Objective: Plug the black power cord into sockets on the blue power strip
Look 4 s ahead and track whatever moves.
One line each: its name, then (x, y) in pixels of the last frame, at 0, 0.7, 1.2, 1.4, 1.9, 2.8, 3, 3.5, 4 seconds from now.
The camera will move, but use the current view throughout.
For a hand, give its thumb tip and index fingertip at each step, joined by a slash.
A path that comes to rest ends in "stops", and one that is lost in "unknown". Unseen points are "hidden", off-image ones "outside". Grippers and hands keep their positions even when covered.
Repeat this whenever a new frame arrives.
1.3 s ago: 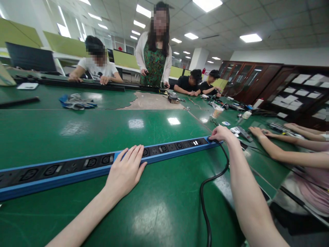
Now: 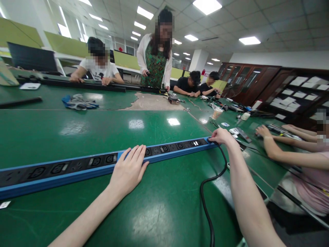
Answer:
black power cord with plug: (203, 184) (202, 184) (202, 184) (203, 183) (202, 184) (204, 184) (190, 183) (191, 183) (192, 182)
right hand: (210, 140)/(213, 139) (210, 140)/(213, 139) (210, 140)/(212, 139) (210, 140)/(212, 140) (211, 139)/(214, 139) (216, 136)/(219, 134) (214, 137)/(216, 137) (212, 134)/(213, 134) (211, 140)/(209, 138)

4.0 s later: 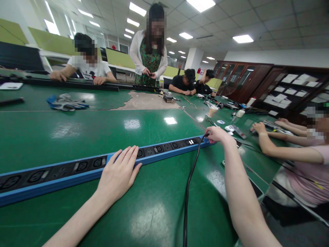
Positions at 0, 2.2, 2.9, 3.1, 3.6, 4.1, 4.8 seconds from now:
black power cord with plug: (188, 181) (202, 171) stops

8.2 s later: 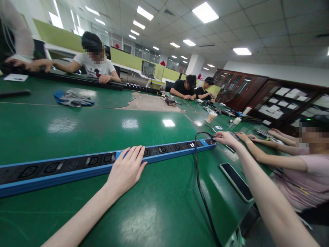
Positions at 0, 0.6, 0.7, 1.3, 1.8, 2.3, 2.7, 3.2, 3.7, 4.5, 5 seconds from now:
black power cord with plug: (198, 176) (205, 176) (206, 176) (206, 176) (207, 175) (208, 176) (206, 175) (207, 174) (206, 174) (162, 194) (139, 225)
left hand: (145, 162)/(148, 147) (146, 162)/(148, 147) (146, 163)/(148, 147) (146, 163)/(148, 147) (146, 162)/(148, 147) (146, 162)/(147, 147) (145, 162)/(147, 147) (145, 162)/(147, 147) (145, 162)/(147, 148) (152, 152)/(158, 151) (147, 157)/(150, 157)
right hand: (215, 138)/(215, 138) (215, 137)/(218, 138) (215, 137)/(217, 138) (213, 138)/(216, 140) (213, 138)/(216, 140) (213, 139)/(216, 141) (213, 138)/(216, 141) (211, 138)/(214, 140) (213, 137)/(217, 138) (180, 151)/(176, 146) (227, 172)/(224, 164)

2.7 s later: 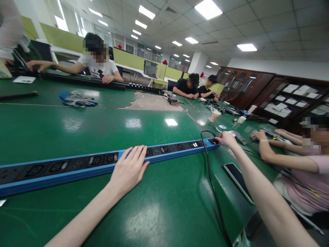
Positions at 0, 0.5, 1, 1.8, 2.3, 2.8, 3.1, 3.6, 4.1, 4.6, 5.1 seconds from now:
black power cord with plug: (210, 175) (210, 174) (209, 174) (164, 195) (141, 227) (134, 229) (135, 229) (135, 230) stops
left hand: (148, 162)/(149, 147) (147, 162)/(149, 147) (147, 162)/(149, 147) (154, 152)/(160, 151) (149, 157)/(152, 157) (141, 156)/(145, 152) (139, 155)/(145, 151) (139, 155)/(144, 150) (138, 155)/(143, 150) (138, 154)/(143, 149) (136, 155)/(140, 148)
right hand: (216, 138)/(220, 140) (215, 137)/(218, 139) (216, 136)/(220, 138) (183, 152)/(178, 146) (232, 173)/(229, 164) (251, 188)/(247, 180) (254, 185)/(245, 176) (256, 186)/(253, 181) (254, 190)/(250, 180) (255, 189)/(249, 180) (255, 183)/(252, 182)

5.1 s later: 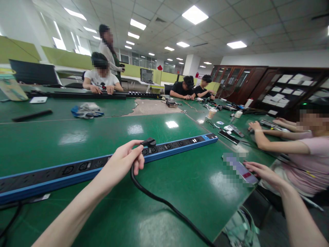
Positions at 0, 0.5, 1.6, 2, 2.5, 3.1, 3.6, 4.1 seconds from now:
black power cord with plug: (154, 197) (153, 199) (86, 204) (54, 234) (49, 240) (50, 235) (43, 238) (39, 238)
left hand: (147, 146)/(149, 143) (138, 149)/(137, 141) outside outside outside outside outside outside
right hand: (248, 167)/(247, 166) (167, 143)/(163, 139) (3, 140)/(24, 139) outside outside outside outside outside

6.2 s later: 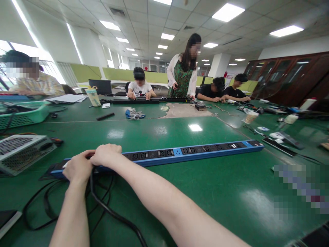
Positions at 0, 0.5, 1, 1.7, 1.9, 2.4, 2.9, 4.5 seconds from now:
black power cord with plug: (105, 207) (104, 210) (104, 216) (114, 201) (129, 192) (144, 190) (179, 164) (178, 194)
left hand: (96, 156)/(94, 153) (97, 153)/(93, 153) (98, 153)/(93, 153) (99, 153)/(92, 153) (101, 150)/(94, 153) (101, 150)/(94, 153) (101, 150)/(94, 153) (109, 154)/(109, 155)
right hand: (92, 160)/(100, 155) (94, 159)/(99, 157) (95, 158)/(99, 158) (87, 145)/(100, 145) (100, 133)/(113, 138) (117, 135)/(124, 137) (132, 92)/(134, 89) (103, 156)/(108, 157)

